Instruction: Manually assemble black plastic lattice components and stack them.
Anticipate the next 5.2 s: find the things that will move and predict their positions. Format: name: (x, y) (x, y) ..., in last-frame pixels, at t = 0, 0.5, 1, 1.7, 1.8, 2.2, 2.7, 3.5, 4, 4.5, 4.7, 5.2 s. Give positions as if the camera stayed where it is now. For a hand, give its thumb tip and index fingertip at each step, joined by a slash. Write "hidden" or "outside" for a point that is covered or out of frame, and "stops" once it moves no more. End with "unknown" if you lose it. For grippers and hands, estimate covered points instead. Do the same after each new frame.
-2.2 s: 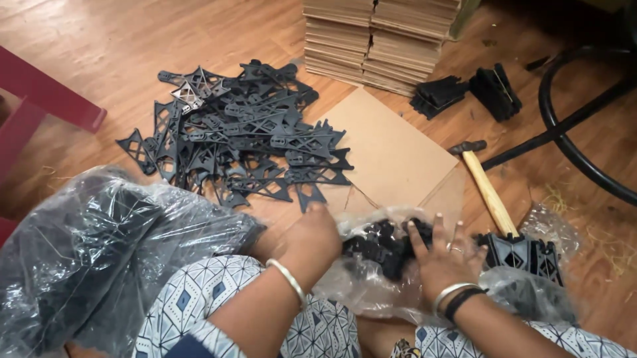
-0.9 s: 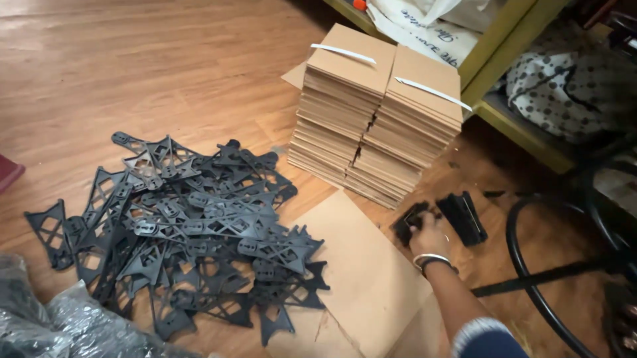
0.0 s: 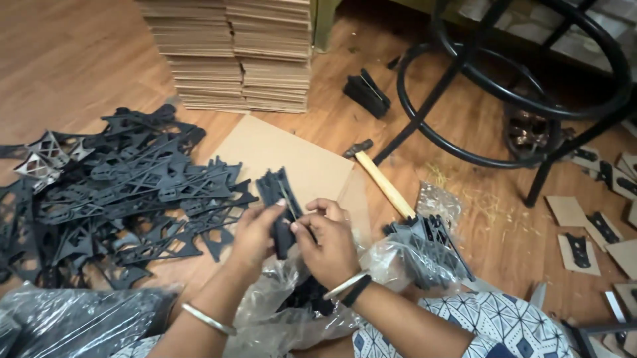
bundle of black lattice pieces: (281, 209) (306, 231) (309, 264) (303, 242) (295, 240) (309, 229) (298, 248) (324, 266) (245, 220) (277, 229) (301, 232) (290, 230)
left hand: (283, 207)/(281, 208) (317, 258)/(304, 213) (311, 273)/(315, 228) (307, 279)/(296, 227) (301, 275)/(287, 225) (309, 273)/(276, 223) (314, 271)/(286, 238) (323, 284)/(310, 237) (249, 215)/(240, 200) (283, 225)/(272, 226) (277, 224)/(262, 229) (276, 217)/(281, 221)
right hand: (296, 229)/(301, 225) (363, 192)/(347, 209) (336, 200)/(334, 208) (340, 214)/(338, 216) (334, 215)/(333, 212) (347, 205)/(345, 199) (327, 228)/(328, 228) (353, 197)/(353, 201) (414, 191)/(433, 193) (282, 268)/(291, 214) (304, 239)/(316, 212) (275, 272)/(280, 217)

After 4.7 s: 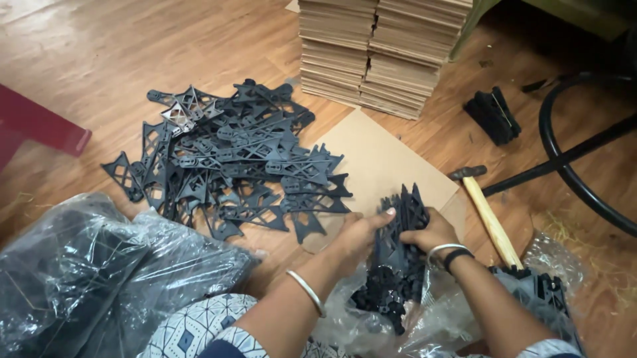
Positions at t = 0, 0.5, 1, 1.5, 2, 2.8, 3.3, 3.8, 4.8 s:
bundle of black lattice pieces: (403, 229) (399, 222) (416, 213) stops
black lattice piece: hidden hidden (374, 259) (387, 273) (380, 278) (389, 268) (386, 271) (385, 283) (401, 283)
small black plastic clip: hidden hidden hidden (422, 229) (431, 215) (410, 226) (402, 222) (400, 235) (401, 253)
left hand: (392, 215)/(364, 215) (391, 207)/(388, 213) (374, 211)/(376, 203) (392, 232)/(394, 238) (397, 239)/(400, 243) (402, 231)/(401, 238) (402, 230)/(399, 232) (403, 241)/(398, 246) (404, 261)/(393, 258)
right hand: (403, 237)/(417, 214) (381, 259)/(394, 209) (420, 276)/(430, 278) (427, 228)/(428, 223) (444, 216)/(437, 203) (420, 227)/(411, 215) (409, 226)/(407, 214) (407, 234)/(407, 230) (402, 251)/(410, 248)

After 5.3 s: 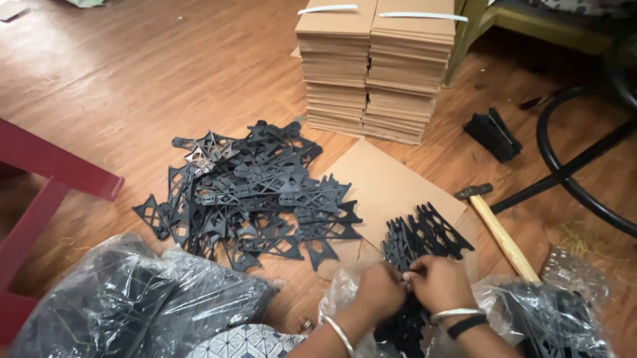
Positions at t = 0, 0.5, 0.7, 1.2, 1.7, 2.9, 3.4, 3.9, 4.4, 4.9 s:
black lattice piece: (406, 303) (398, 294) (398, 297) (402, 295) hidden (196, 165) stops
black lattice piece: hidden hidden hidden hidden hidden (396, 280) (402, 270) (399, 288) (388, 290) (398, 285)
small black plastic clip: (406, 276) (412, 250) (407, 255) (408, 257) hidden hidden hidden hidden hidden hidden
small black plastic clip: hidden hidden hidden hidden hidden (434, 239) (437, 233) (412, 245) (406, 254) (395, 255)
left hand: (406, 280)/(401, 283) (405, 255)/(404, 252) (404, 261)/(398, 254) (405, 262)/(400, 260) (246, 182)/(257, 183) (393, 251)/(397, 252) (403, 259)/(411, 257) (411, 261)/(417, 262) (405, 260)/(405, 265) (397, 259)/(392, 262)
right hand: (405, 273)/(415, 271) (416, 262)/(416, 266) (408, 267)/(414, 271) (407, 268)/(416, 269) (404, 299)/(424, 293) (445, 243)/(436, 225) (444, 237)/(439, 223) (423, 246)/(409, 237) (414, 255)/(404, 248) (409, 254)/(404, 246)

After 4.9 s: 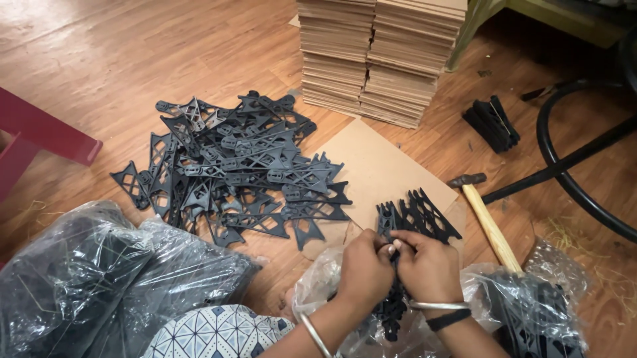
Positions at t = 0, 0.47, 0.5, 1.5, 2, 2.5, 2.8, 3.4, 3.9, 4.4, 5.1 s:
black lattice piece: (388, 273) (382, 274) (381, 272) (389, 282) (382, 264) (369, 252) (365, 247) (280, 175) stops
black lattice piece: hidden hidden hidden hidden hidden hidden hidden hidden (375, 238) (359, 250) (362, 251)
small black plastic clip: (386, 242) (393, 235) (393, 234) (390, 260) (358, 210) (351, 201) (345, 200) hidden hidden hidden hidden
left hand: (388, 246)/(383, 248) (391, 243)/(388, 247) (392, 242)/(390, 246) (392, 260)/(367, 246) (365, 212)/(353, 202) (360, 198)/(364, 210) (355, 195)/(360, 210) (342, 183)/(330, 200) (367, 205)/(371, 207) (364, 216)/(366, 214) (381, 220)/(382, 226)
right hand: (401, 242)/(397, 233) (405, 239)/(396, 231) (405, 239)/(397, 232) (388, 260)/(381, 256) (396, 252)/(387, 244) (372, 267)/(368, 250) (367, 269)/(367, 245) (400, 253)/(412, 254) (365, 281)/(372, 282) (395, 307)/(389, 294) (407, 256)/(414, 249)

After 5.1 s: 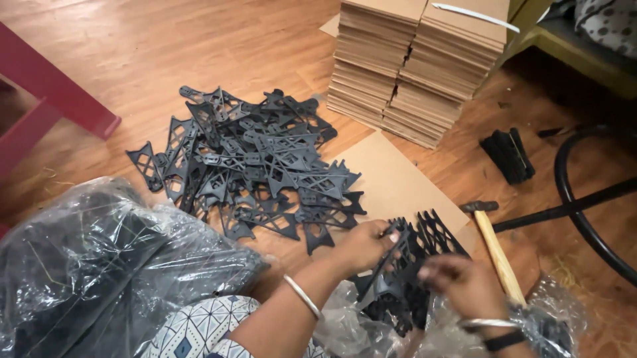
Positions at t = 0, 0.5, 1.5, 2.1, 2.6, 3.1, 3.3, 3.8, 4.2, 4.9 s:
black lattice piece: (378, 266) (388, 281) (391, 287) (345, 149) stops
black lattice piece: hidden hidden hidden (388, 261) (365, 244) (402, 260) (419, 258) (412, 269) (400, 274) (395, 277)
small black plastic clip: hidden hidden hidden hidden hidden (442, 228) (438, 231) (425, 240) (412, 241) (413, 245)
left hand: (398, 239)/(398, 245) (411, 259)/(414, 256) (400, 244)/(395, 246) (372, 218)/(358, 227) (373, 209)/(374, 214) (402, 229)/(420, 252) (408, 234)/(422, 246) (412, 242)/(424, 257) (410, 247)/(402, 249) (401, 260)/(404, 256)
right hand: (419, 278)/(426, 271) (423, 250)/(420, 238) (407, 251)/(406, 257) (394, 290)/(403, 292) (387, 311)/(390, 285) (458, 234)/(452, 224) (450, 239)/(443, 226) (434, 241)/(426, 231) (415, 247)/(414, 245) (423, 247)/(417, 239)

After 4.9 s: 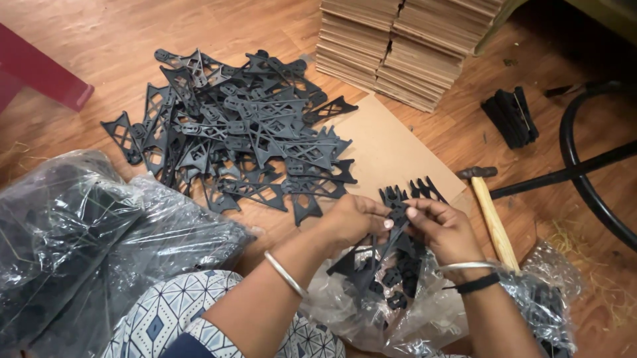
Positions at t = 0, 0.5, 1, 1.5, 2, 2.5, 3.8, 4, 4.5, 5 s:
black lattice piece: (368, 251) (369, 255) (370, 253) (253, 160) stops
black lattice piece: hidden hidden hidden hidden (353, 195) (365, 211) (377, 248) (378, 249) (382, 251) (374, 254)
small black plastic clip: (400, 212) (397, 215) (394, 213) hidden hidden hidden (226, 175) stops
small black plastic clip: hidden hidden hidden hidden hidden hidden (435, 193) (418, 195) (406, 212) (397, 216)
left hand: (389, 227)/(392, 223) (395, 224)/(389, 221) (384, 218)/(377, 215) (316, 145)/(286, 152) (360, 170)/(365, 179) (361, 169)/(377, 177) (399, 215)/(394, 222) (397, 214)/(395, 222) (399, 213)/(399, 222) (400, 223)/(390, 222)
right hand: (413, 213)/(407, 205) (402, 220)/(402, 213) (403, 218)/(407, 213) (399, 239)/(411, 242) (372, 269)/(373, 255) (395, 276)/(387, 268) (438, 199)/(440, 184) (426, 201)/(424, 185) (415, 209)/(403, 198) (402, 216)/(398, 206)

